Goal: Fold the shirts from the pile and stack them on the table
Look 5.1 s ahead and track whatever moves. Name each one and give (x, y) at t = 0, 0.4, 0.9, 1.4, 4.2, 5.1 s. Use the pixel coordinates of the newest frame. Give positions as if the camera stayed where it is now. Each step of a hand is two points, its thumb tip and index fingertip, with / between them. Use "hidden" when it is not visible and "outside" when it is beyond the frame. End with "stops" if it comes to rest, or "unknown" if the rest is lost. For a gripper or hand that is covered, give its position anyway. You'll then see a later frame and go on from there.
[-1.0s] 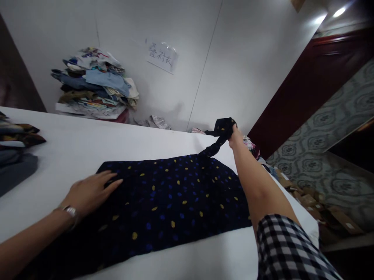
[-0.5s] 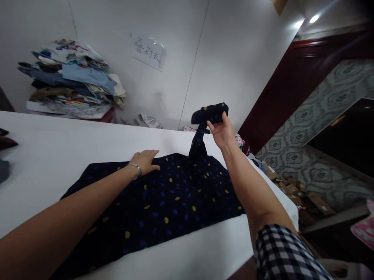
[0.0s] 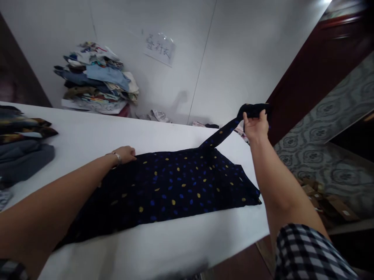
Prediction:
navy polka-dot shirt: (167, 185) (166, 190) (169, 199) (169, 205) (174, 195) (178, 194)
left hand: (135, 158)/(133, 158) (126, 157)/(131, 157) (110, 186)/(117, 189) (103, 194)/(111, 197) (85, 188)/(76, 187) (90, 201)/(80, 202)
right hand: (265, 110)/(260, 109) (311, 123)/(316, 122) (326, 171)/(343, 173) (364, 193)/outside (227, 174)/(219, 170) (229, 171)/(225, 168)

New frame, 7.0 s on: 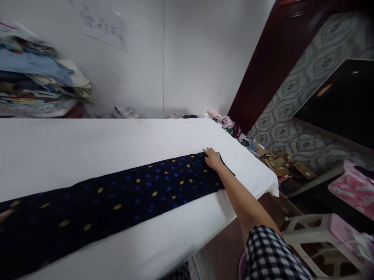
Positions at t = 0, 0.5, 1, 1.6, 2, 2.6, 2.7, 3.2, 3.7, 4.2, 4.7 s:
navy polka-dot shirt: (126, 198) (152, 192) (149, 191) (150, 193) (178, 187) (177, 183) (175, 184) (145, 196) (137, 207) (146, 198) (140, 203)
right hand: (204, 157)/(201, 151) (180, 179)/(179, 170) (160, 190)/(162, 177) (166, 183)/(165, 174) (174, 176)/(172, 170) (179, 172)/(175, 169) (180, 172)/(176, 169) (174, 181)/(170, 178) (79, 176)/(82, 174) (59, 187)/(65, 190) (19, 246)/(48, 212)

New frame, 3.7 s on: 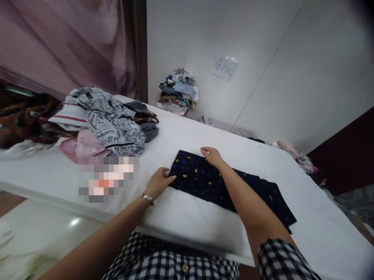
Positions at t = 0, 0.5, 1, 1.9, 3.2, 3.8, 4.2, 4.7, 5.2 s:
navy polka-dot shirt: (219, 187) (224, 184) (222, 185) (227, 183) (210, 185) stops
left hand: (175, 176)/(169, 171) (172, 178)/(170, 175) (171, 180)/(171, 175) (192, 161)/(186, 160) (189, 170)/(185, 168) (191, 167)/(184, 170) (187, 164)/(184, 169) (198, 175)/(195, 163) (202, 178)/(199, 170)
right hand: (201, 151)/(199, 150) (186, 151)/(186, 154) (180, 169)/(184, 161) (221, 191)/(221, 181) (228, 189)/(226, 178) (216, 187)/(218, 178) (217, 183)/(219, 173) (219, 188)/(220, 178) (238, 202)/(238, 197)

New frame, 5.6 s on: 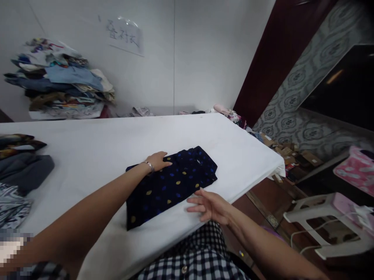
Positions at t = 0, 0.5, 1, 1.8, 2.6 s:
navy polka-dot shirt: (169, 183) (168, 182) (169, 140) (168, 185) (169, 183)
left hand: (170, 163)/(167, 153) (174, 163)/(173, 158) (159, 122)/(159, 121) (146, 206)/(147, 206) (139, 181)/(137, 178)
right hand: (200, 188)/(194, 194) (183, 183)/(183, 190) (187, 148)/(187, 144) (200, 193)/(190, 185) (194, 174)/(197, 162)

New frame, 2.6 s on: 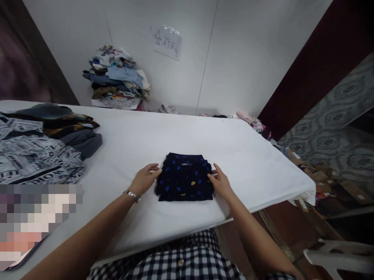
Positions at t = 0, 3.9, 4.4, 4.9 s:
navy polka-dot shirt: (185, 178) (253, 139) (248, 142) (250, 148)
right hand: (209, 175)/(213, 164) (234, 133)/(238, 129) (248, 137)/(252, 139) (201, 162)/(197, 155)

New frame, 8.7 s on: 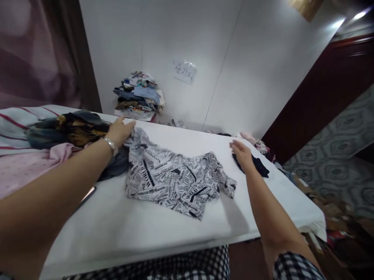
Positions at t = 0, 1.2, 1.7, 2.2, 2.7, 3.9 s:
black and white newsprint shirt: (172, 177) (166, 155) (160, 151) (175, 169) (182, 168) (175, 174)
left hand: (142, 126)/(134, 122) (126, 82)/(128, 89) unknown
right hand: (230, 146)/(231, 142) (219, 184)/(223, 169) (263, 160)/(259, 160) (255, 177)/(252, 170) (208, 165)/(206, 164) (187, 174)/(191, 176)

